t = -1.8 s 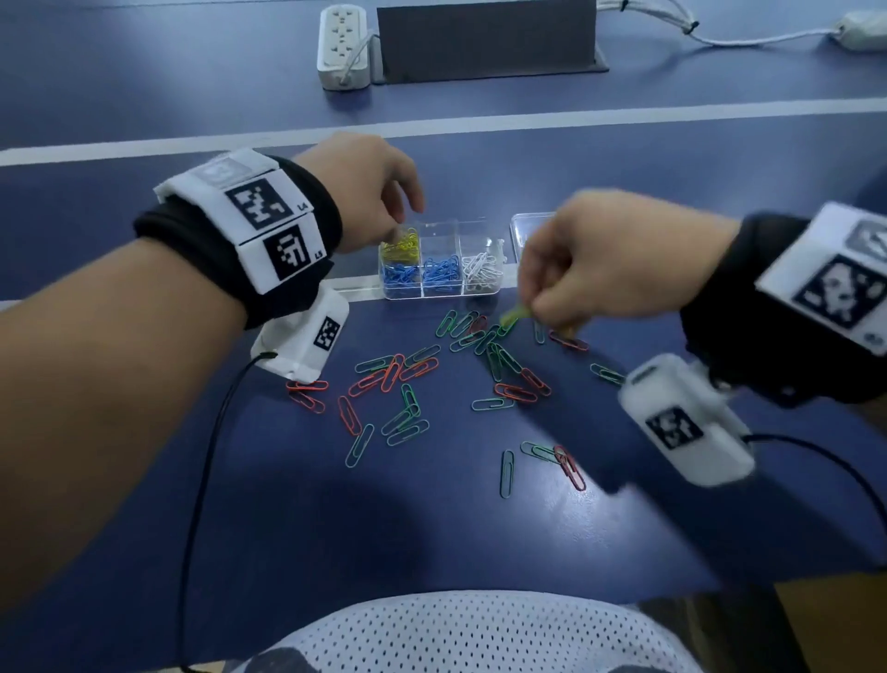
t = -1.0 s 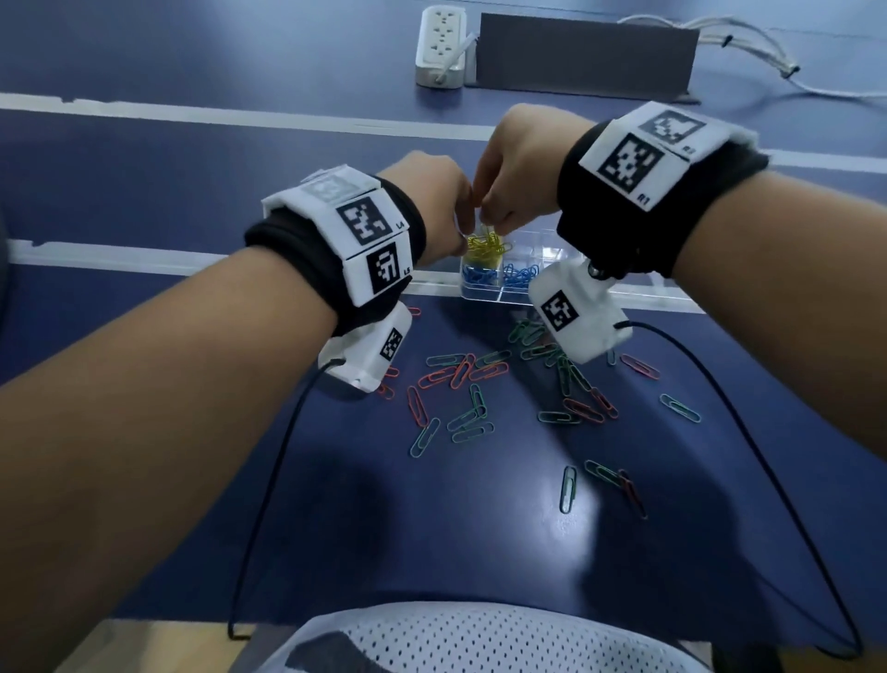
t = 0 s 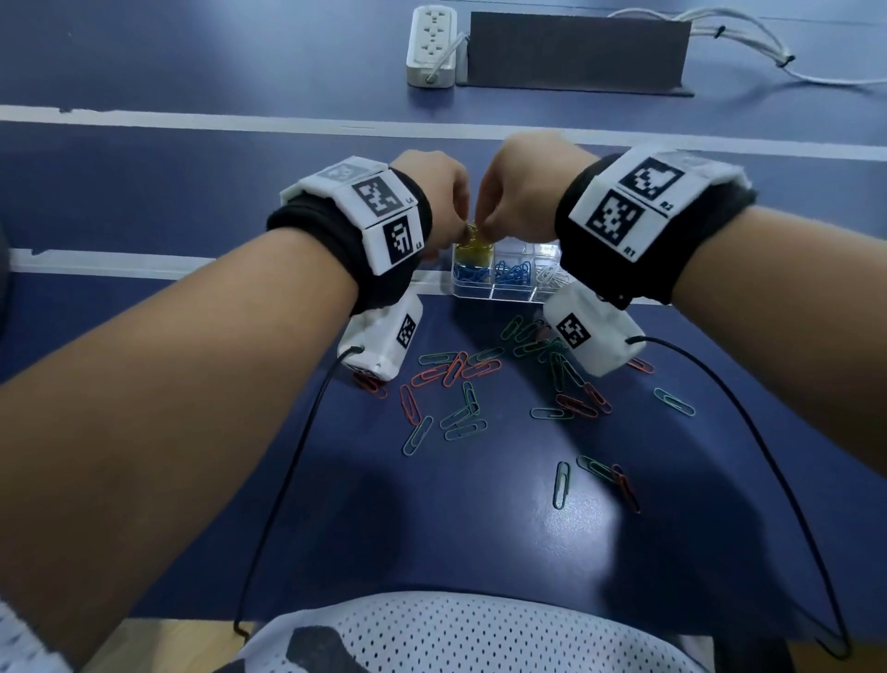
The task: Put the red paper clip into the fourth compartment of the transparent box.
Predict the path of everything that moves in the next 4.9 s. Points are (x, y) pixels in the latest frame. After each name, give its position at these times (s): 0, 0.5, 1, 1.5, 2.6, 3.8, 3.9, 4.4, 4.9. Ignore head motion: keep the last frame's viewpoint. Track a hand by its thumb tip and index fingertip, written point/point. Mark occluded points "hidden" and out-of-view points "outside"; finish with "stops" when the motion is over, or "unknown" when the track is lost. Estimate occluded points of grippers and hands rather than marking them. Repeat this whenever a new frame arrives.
red paper clip: (410, 405) (410, 405) (410, 405) (410, 405) (410, 405) (410, 405) (410, 405) (410, 403) (374, 345)
left hand: (473, 233)/(472, 226) (448, 233)/(450, 215) (404, 328)/(401, 301) (387, 320)/(382, 329) (374, 376)/(367, 378) (420, 374)/(397, 379) (418, 360)/(401, 374) (414, 413)/(429, 391) (389, 358)/(403, 357)
right hand: (474, 231)/(475, 220) (479, 225)/(467, 224) (439, 317)/(415, 330) (454, 349)/(437, 361) (414, 388)/(386, 373) (485, 340)/(467, 337) (512, 324)/(482, 342) (471, 381)/(462, 383) (461, 328)/(419, 335)

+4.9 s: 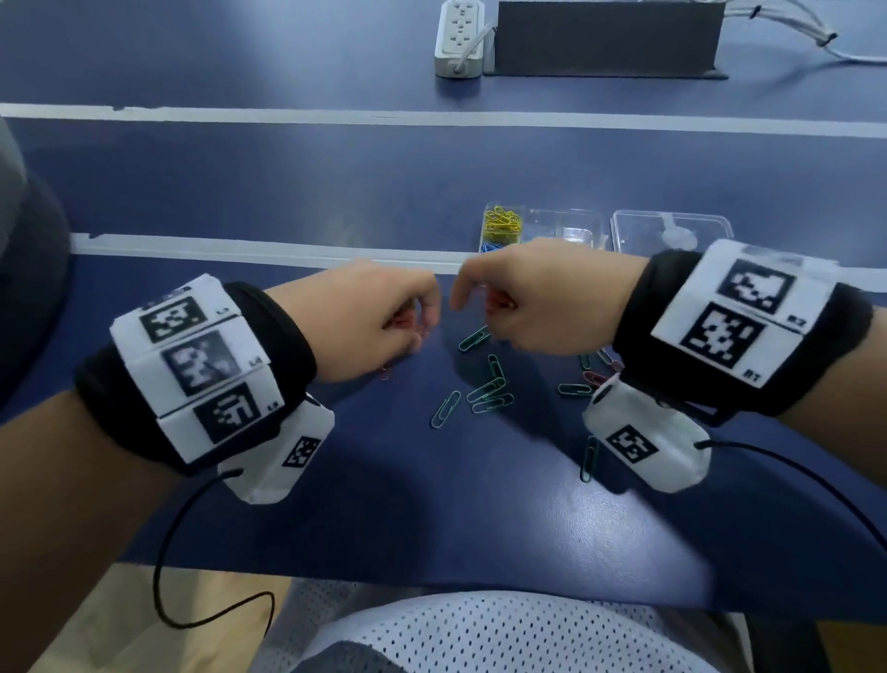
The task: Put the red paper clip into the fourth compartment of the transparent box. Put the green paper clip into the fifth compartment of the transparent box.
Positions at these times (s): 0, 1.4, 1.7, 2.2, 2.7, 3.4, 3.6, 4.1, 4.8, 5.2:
red paper clip: (659, 471) (659, 471) (659, 471) (659, 471) (659, 471) (659, 471) (659, 471) (659, 471) (675, 458) (613, 337)
red paper clip: (667, 344) (667, 344) (667, 344) hidden hidden (661, 325) (653, 332) hidden hidden hidden
left hand: (419, 334)/(432, 332) (537, 200)/(551, 161) (548, 215)/(563, 166) (536, 212)/(544, 202) (575, 317)/(582, 331) (581, 310)/(574, 302) (578, 303)/(565, 308) (580, 316)/(565, 322) (569, 229)/(596, 237) (559, 207)/(576, 208)
right hand: (489, 305)/(447, 312) (551, 190)/(543, 204) (553, 184)/(553, 198) (578, 192)/(570, 216) (622, 374)/(608, 370) (659, 331)/(641, 335) (660, 335)/(622, 330) (620, 378)/(620, 374) (648, 467)/(652, 453) (689, 431)/(663, 427)

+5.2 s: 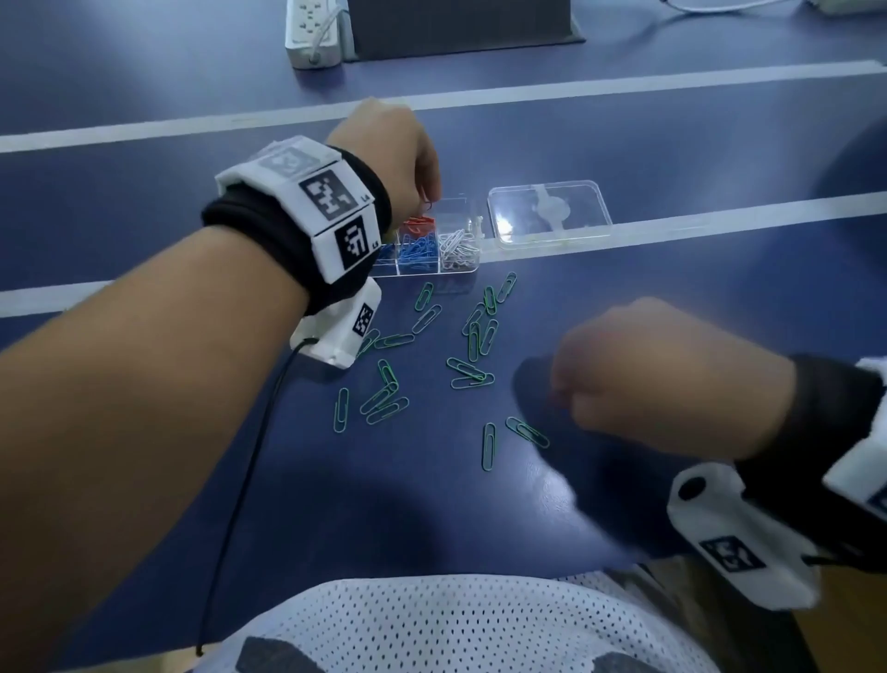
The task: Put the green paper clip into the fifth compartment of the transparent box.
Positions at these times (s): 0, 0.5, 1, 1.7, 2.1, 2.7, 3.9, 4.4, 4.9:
red paper clip: (496, 318) (418, 201) hidden hidden hidden hidden hidden hidden hidden
green paper clip: (341, 409) (341, 409) (341, 409) (341, 409) (341, 409) (341, 409) (341, 409) (341, 409) (328, 393)
left hand: (422, 194)/(442, 192) (408, 266)/(380, 183) (409, 264)/(374, 191) (384, 317)/(337, 277) (382, 341)/(374, 327) (353, 348)/(326, 357) (365, 384)/(355, 379) (331, 352)/(361, 369) (330, 386)/(349, 385)
right hand: (568, 399)/(549, 399) (418, 179)/(409, 186) (407, 185)/(387, 178) (519, 272)/(506, 280) (494, 299)/(473, 299) (479, 303)/(460, 306) (467, 327)/(466, 321) (430, 302)/(420, 322) (463, 178)/(432, 196)

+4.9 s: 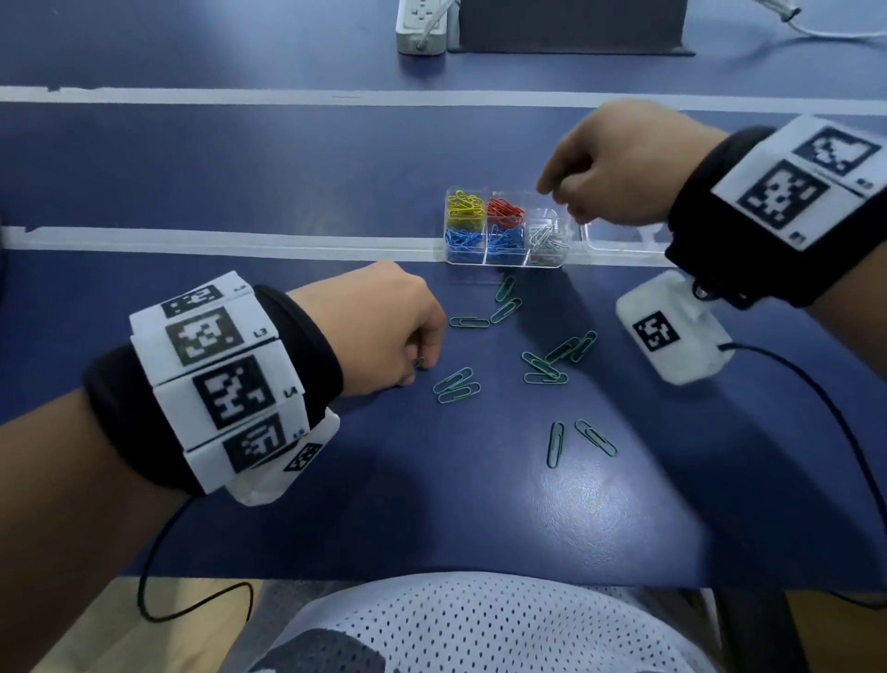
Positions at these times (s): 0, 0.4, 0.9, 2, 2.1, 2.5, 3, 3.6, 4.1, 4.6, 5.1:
green paper clip: (459, 393) (459, 393) (459, 393) (459, 393) (459, 393) (459, 393) (468, 386) (481, 389) hidden hidden hidden
left hand: (412, 363)/(428, 364) (465, 224)/(502, 237) (547, 187)/(582, 187) (489, 333)/(477, 316) (485, 332)/(480, 322) (462, 307)/(490, 302) (477, 402)/(469, 369) (464, 387)/(489, 387) (521, 276)/(539, 268) (567, 217)/(578, 202) (603, 230)/(613, 222)
right hand: (571, 179)/(533, 193) (556, 186)/(519, 170) (630, 196)/(598, 183) (511, 315)/(492, 324) (516, 320)/(511, 325) (532, 286)/(491, 282) (522, 278)/(513, 280) (577, 163)/(537, 170) (607, 188)/(577, 192) (665, 326)/(649, 308) (663, 340)/(617, 342)

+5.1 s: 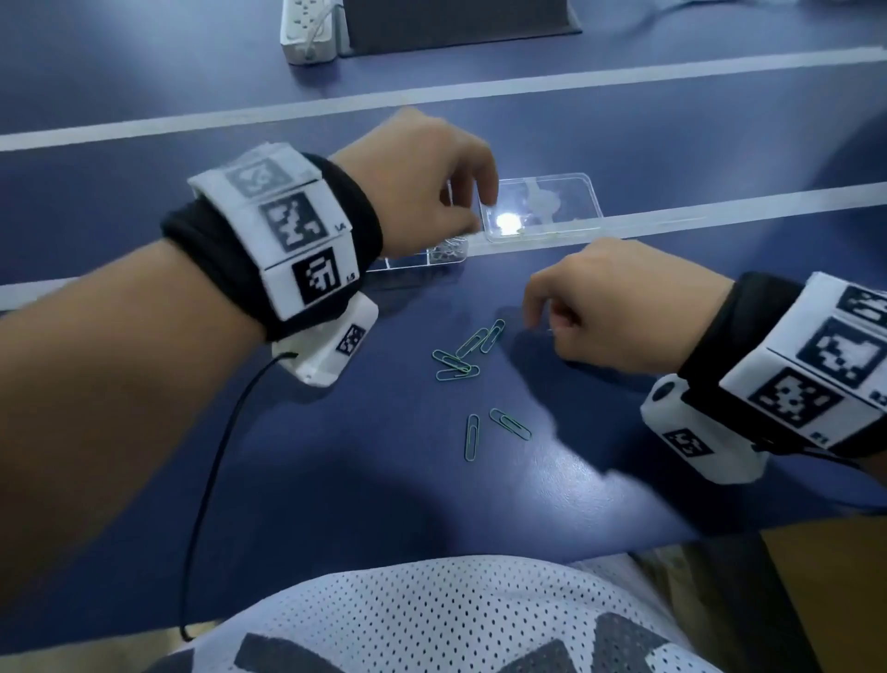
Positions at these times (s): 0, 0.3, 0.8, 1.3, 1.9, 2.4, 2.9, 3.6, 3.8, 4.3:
green paper clip: (471, 437) (471, 437) (471, 437) (471, 437) (471, 437) (468, 447) (434, 364) hidden hidden hidden
green paper clip: (510, 423) (510, 423) (510, 423) (510, 399) hidden hidden hidden hidden hidden hidden
left hand: (482, 218)/(493, 208) (477, 378)/(456, 337) (458, 367)/(447, 377) (425, 370)/(422, 367) (456, 406)/(513, 414) (455, 410)/(460, 420) (437, 362)/(432, 365) (453, 205)/(445, 189) (451, 203)/(450, 177) (422, 257)/(407, 258)
right hand: (556, 316)/(518, 325) (491, 324)/(463, 321) (512, 349)/(482, 348) (512, 395)/(495, 396) (470, 330)/(457, 346) (500, 359)/(494, 368) (506, 311)/(458, 316) (503, 372)/(493, 371) (522, 327)/(503, 331) (439, 177)/(413, 181)

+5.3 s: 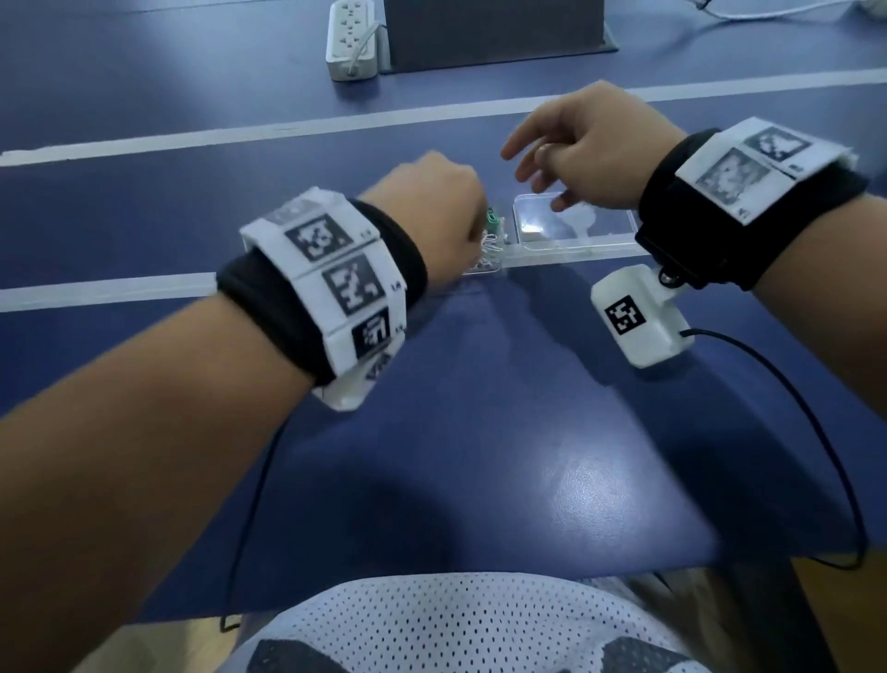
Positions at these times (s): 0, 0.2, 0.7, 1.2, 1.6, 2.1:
clear plastic lid: (574, 219) (574, 219) (582, 218) (500, 196) (417, 225) (411, 232)
left hand: (474, 237)/(470, 253) (478, 196)/(467, 200) (512, 216)/(488, 202) (440, 243)/(401, 182) (402, 279)/(385, 213) (413, 266)/(394, 209)
right hand: (556, 154)/(501, 159) (598, 169)/(556, 184) (578, 263)/(571, 207) (510, 234)/(501, 176) (441, 258)/(435, 208) (439, 267)/(431, 212)

